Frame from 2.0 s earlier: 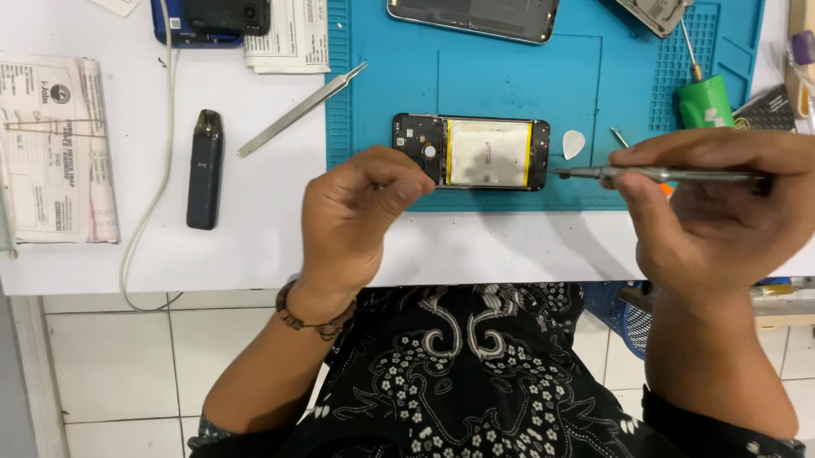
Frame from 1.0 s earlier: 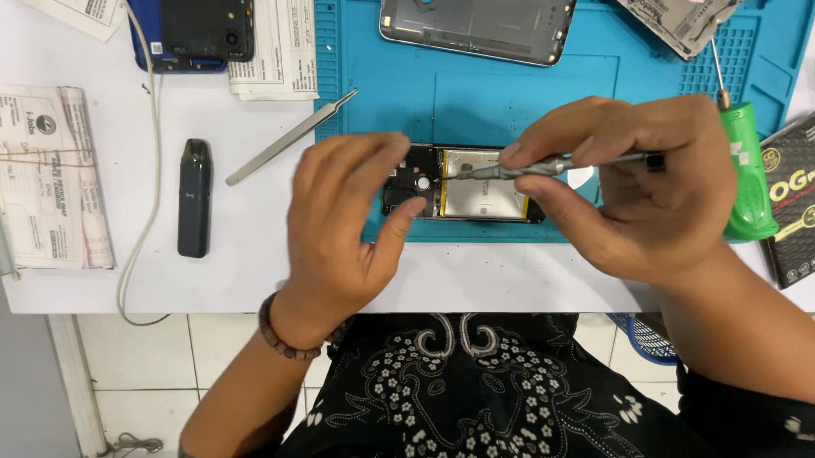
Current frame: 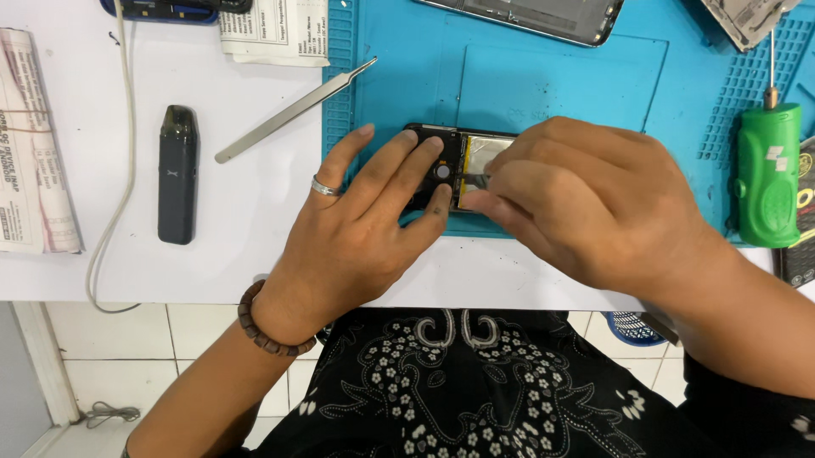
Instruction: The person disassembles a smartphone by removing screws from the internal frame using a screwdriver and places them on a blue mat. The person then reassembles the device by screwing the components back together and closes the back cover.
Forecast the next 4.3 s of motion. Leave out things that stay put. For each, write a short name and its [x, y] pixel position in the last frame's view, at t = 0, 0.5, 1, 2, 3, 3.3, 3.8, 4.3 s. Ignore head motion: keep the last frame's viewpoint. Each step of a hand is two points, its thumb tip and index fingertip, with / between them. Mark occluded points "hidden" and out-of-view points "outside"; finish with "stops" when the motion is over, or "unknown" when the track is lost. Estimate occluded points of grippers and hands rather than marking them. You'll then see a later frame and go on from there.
silver precision screwdriver: [481, 181] [486, 182] [482, 182] hidden [633, 154] [611, 181] [577, 191] [568, 192]
left hand: [434, 194]/[439, 199] [436, 195]/[438, 199] [439, 189]/[443, 197] [442, 145]/[438, 139] [441, 167]/[416, 132] [426, 189]/[403, 133] [419, 178]/[391, 145] [411, 178]/[381, 149]
right hand: [466, 196]/[505, 185] [461, 195]/[510, 175] [488, 179]/[509, 197] [485, 178]/[509, 181] [612, 154]/[714, 124] [588, 195]/[685, 169] [557, 201]/[634, 206] [547, 199]/[622, 209]

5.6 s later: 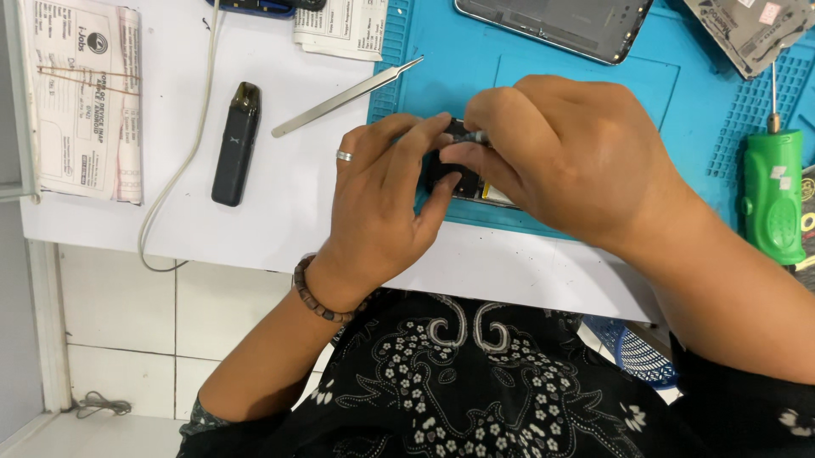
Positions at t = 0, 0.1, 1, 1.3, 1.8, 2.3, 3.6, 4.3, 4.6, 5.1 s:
silver precision screwdriver: [475, 136] [476, 137] hidden hidden [475, 144] [503, 124] [468, 149] hidden hidden hidden
left hand: [451, 169]/[445, 122] [447, 166]/[444, 122] [512, 23]/[500, 38] [502, 26]/[494, 35] outside/[508, 22] [412, 115]/[414, 125] [441, 193]/[433, 165] [434, 187]/[436, 164] [410, 74]/[425, 63] [528, 39]/[532, 23]
right hand: [452, 141]/[495, 128] [452, 146]/[490, 127] [480, 151]/[476, 169] [481, 133]/[485, 143] [456, 148]/[480, 126] [472, 131]/[495, 106] [460, 162]/[460, 137] [434, 170]/[473, 162] [453, 167]/[463, 185] [470, 156]/[472, 187]

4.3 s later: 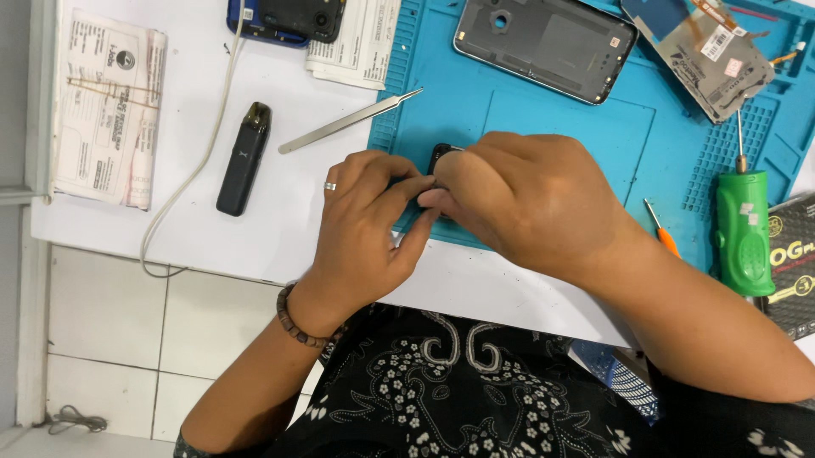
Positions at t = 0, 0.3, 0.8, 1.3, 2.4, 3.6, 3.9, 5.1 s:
silver precision screwdriver: hidden hidden hidden hidden [599, 68] [527, 105] [496, 119] hidden
left hand: [427, 207]/[430, 186] [408, 105]/[422, 96] [518, 79]/[521, 66] [494, 57]/[488, 77] [425, 86]/[436, 97] [458, 145]/[451, 149] [453, 169]/[446, 154] [428, 149]/[433, 145]
right hand: [427, 191]/[463, 185] [444, 189]/[453, 205] [460, 180]/[461, 208] [458, 182]/[450, 177] [563, 67]/[670, 38] [487, 119]/[537, 92] [478, 140]/[492, 109] [457, 130]/[494, 137]

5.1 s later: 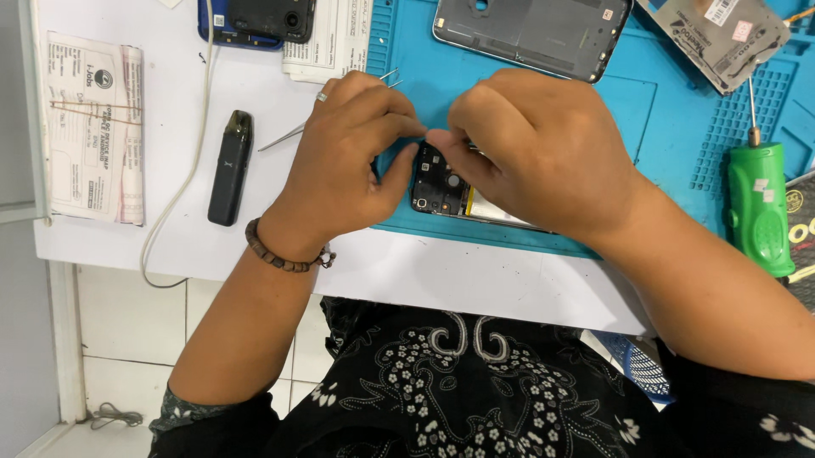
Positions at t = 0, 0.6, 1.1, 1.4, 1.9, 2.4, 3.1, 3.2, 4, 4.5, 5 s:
silver precision screwdriver: hidden hidden hidden hidden hidden [510, 142] [662, 121] [663, 118] [626, 125] [528, 129] [518, 127]
left hand: [413, 145]/[418, 141] [413, 103]/[420, 101] [505, 45]/[519, 50] [508, 46]/[501, 57] [517, 30]/[496, 54] [514, 32]/[501, 56] [477, 55]/[473, 62] [473, 90]/[466, 95] [493, 146]/[473, 100] [468, 149]/[488, 115] [449, 148]/[483, 117]
right hand: [440, 124]/[479, 131] [430, 174]/[444, 159] [462, 151]/[461, 178] [467, 151]/[465, 176] [464, 158]/[457, 168] [477, 152]/[493, 133] [637, 110]/[729, 96] [639, 108]/[731, 92] [593, 121]/[680, 104] [512, 143]/[525, 122] [503, 142]/[512, 119]

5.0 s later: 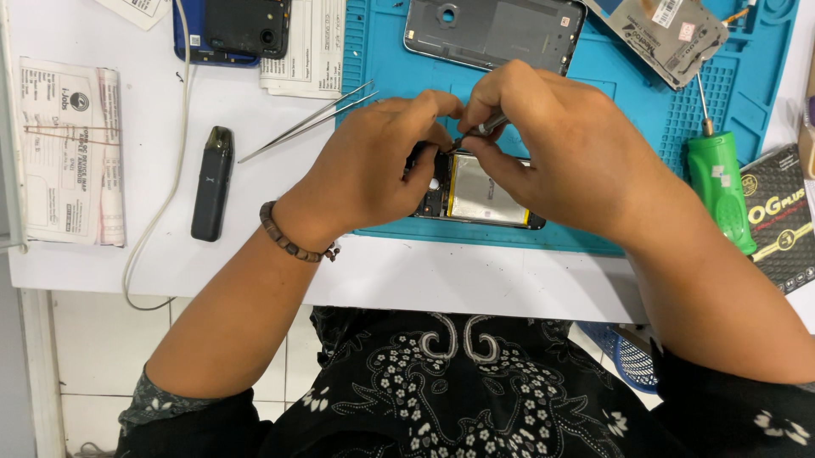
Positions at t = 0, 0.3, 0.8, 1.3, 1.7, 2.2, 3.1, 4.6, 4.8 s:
silver precision screwdriver: [489, 126] [486, 131] [485, 132] [484, 133] hidden hidden [496, 125] [582, 138] [591, 131]
left hand: [426, 151]/[457, 119] [429, 149]/[457, 117] [420, 119]/[442, 95] [420, 112]/[433, 89] [419, 114]/[433, 96] [418, 158]/[423, 133] [421, 158]/[399, 65] [481, 44]/[477, 60] [496, 40]/[485, 44]
right hand: [476, 142]/[483, 119] [457, 137]/[490, 119] [478, 133]/[490, 126] [450, 142]/[490, 121] [467, 120]/[493, 127] [462, 125]/[499, 126] [474, 137]/[484, 115] [555, 130]/[589, 136] [567, 121]/[603, 125]

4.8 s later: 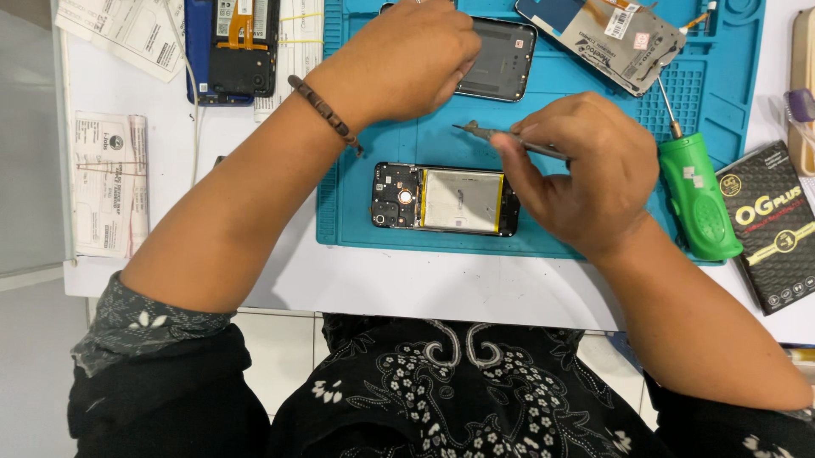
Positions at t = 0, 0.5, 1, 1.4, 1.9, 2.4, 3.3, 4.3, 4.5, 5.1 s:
silver precision screwdriver: [520, 141] [551, 124] [509, 152] [499, 165] [432, 207] [417, 220] hidden hidden hidden hidden
left hand: [460, 65]/[451, 70] [410, 109]/[395, 108] [397, 170]/[380, 129] [398, 169]/[378, 137] [401, 237]/[397, 195] [402, 242]/[396, 202] [457, 80]/[443, 87] [452, 50]/[444, 55] [432, 55]/[440, 53] [348, 169]/[328, 145]
right hand: [497, 134]/[528, 136] [541, 104]/[591, 104] [506, 149]/[557, 139] [489, 172]/[533, 167] [417, 214]/[430, 199] [408, 222]/[420, 214] [419, 237]/[414, 234] [404, 226]/[429, 227] [407, 233]/[418, 224] [405, 224]/[409, 219]

